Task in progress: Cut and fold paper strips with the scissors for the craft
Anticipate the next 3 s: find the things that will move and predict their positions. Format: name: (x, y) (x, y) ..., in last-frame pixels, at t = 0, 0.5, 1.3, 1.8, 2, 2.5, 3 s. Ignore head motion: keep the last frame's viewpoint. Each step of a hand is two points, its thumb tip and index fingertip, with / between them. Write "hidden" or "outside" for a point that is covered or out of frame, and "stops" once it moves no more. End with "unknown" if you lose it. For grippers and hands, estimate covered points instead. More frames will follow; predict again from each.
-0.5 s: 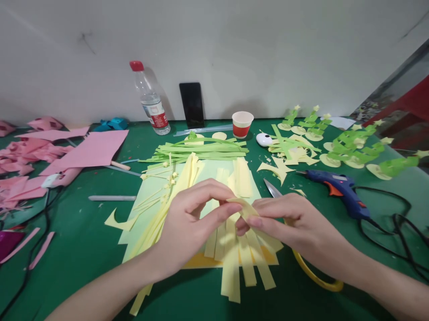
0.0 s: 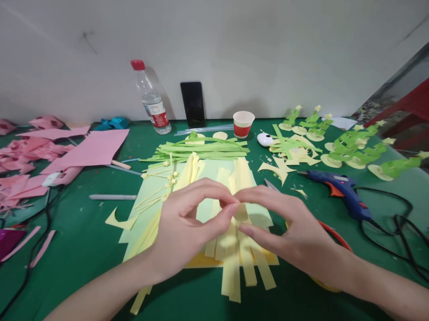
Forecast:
yellow paper strip: (241, 210) (249, 222) (253, 217) (249, 214) (249, 219) (251, 208) (251, 196)
left hand: (233, 206)/(241, 212) (242, 218)/(250, 224) (249, 224)/(259, 226) (240, 218)/(250, 221) (240, 221)/(253, 230) (258, 228)/(279, 238) (251, 204)/(262, 222)
right hand: (238, 219)/(234, 218) (256, 217)/(255, 231) (260, 214)/(258, 224) (270, 205)/(267, 220) (261, 206)/(259, 218) (264, 186)/(265, 197) (265, 182)/(267, 193)

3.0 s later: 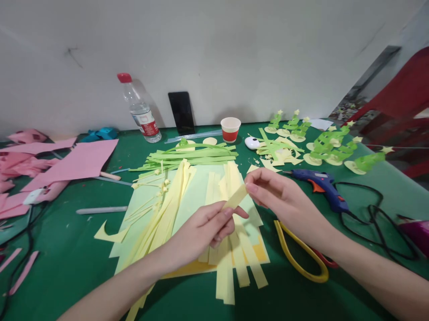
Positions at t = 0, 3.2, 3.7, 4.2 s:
scissors with red and yellow handles: (287, 230) hidden hidden (295, 209)
yellow paper strip: (235, 199) (223, 187) (230, 201) (208, 200)
left hand: (236, 207)/(247, 223) (218, 193)/(221, 222) (224, 207)/(220, 242) (214, 191)/(216, 220)

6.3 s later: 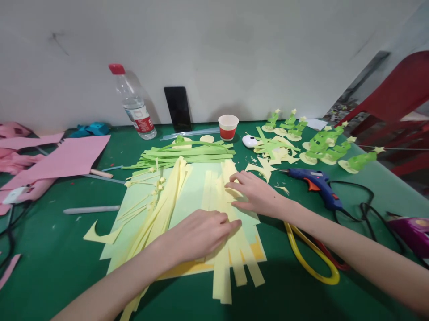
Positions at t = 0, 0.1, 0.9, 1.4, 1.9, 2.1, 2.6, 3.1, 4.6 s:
yellow paper strip: (248, 254) (248, 254) (248, 249) (246, 243) (249, 229) (239, 210) (247, 208) (251, 212) (251, 214)
left hand: (230, 229)/(236, 231) (230, 228)/(232, 233) (226, 223)/(226, 234) (229, 222)/(235, 222) (225, 220)/(217, 228) (221, 208)/(220, 210) (236, 219)/(239, 231) (235, 229)/(260, 235) (233, 229)/(249, 233)
right hand: (234, 201)/(227, 192) (235, 196)/(229, 188) (243, 220)/(237, 223) (241, 213)/(235, 217) (231, 224)/(230, 220) (239, 221)/(235, 208) (253, 204)/(259, 213) (260, 205)/(263, 202) (268, 200)/(282, 230)

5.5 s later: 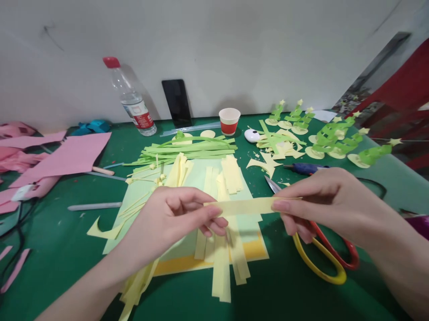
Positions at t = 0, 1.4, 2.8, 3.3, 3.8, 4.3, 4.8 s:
yellow paper strip: (247, 207) (249, 231) (240, 235) (246, 224) (244, 226) (235, 226) (229, 231)
left hand: (222, 212)/(227, 221) (220, 197)/(230, 200) (233, 229)/(237, 238) (236, 225)/(246, 219) (239, 236)/(246, 238) (241, 230)/(248, 234) (229, 215)/(233, 230)
right hand: (265, 211)/(291, 238) (236, 228)/(242, 261) (247, 230)/(243, 244) (257, 217)/(258, 227) (251, 220)/(250, 235) (246, 214)/(246, 229) (251, 239)/(255, 234)

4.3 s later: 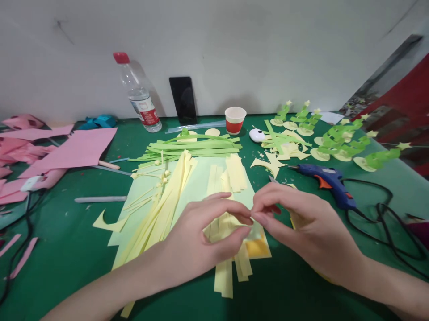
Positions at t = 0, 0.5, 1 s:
yellow paper strip: (241, 222) (234, 228) (246, 238)
left hand: (248, 227)/(255, 230) (234, 212)/(238, 227) (251, 247)/(247, 243)
right hand: (253, 210)/(254, 225) (254, 238)/(258, 232) (264, 237)/(260, 247)

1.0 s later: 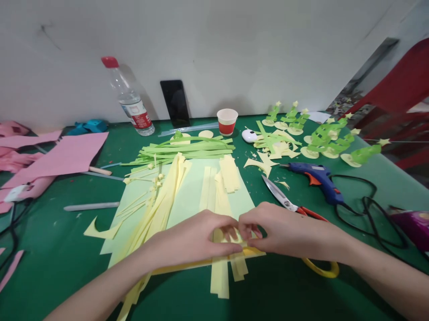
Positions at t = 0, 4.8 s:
yellow paper strip: (239, 238) (197, 181)
left hand: (243, 247)/(241, 243) (206, 186)/(203, 211)

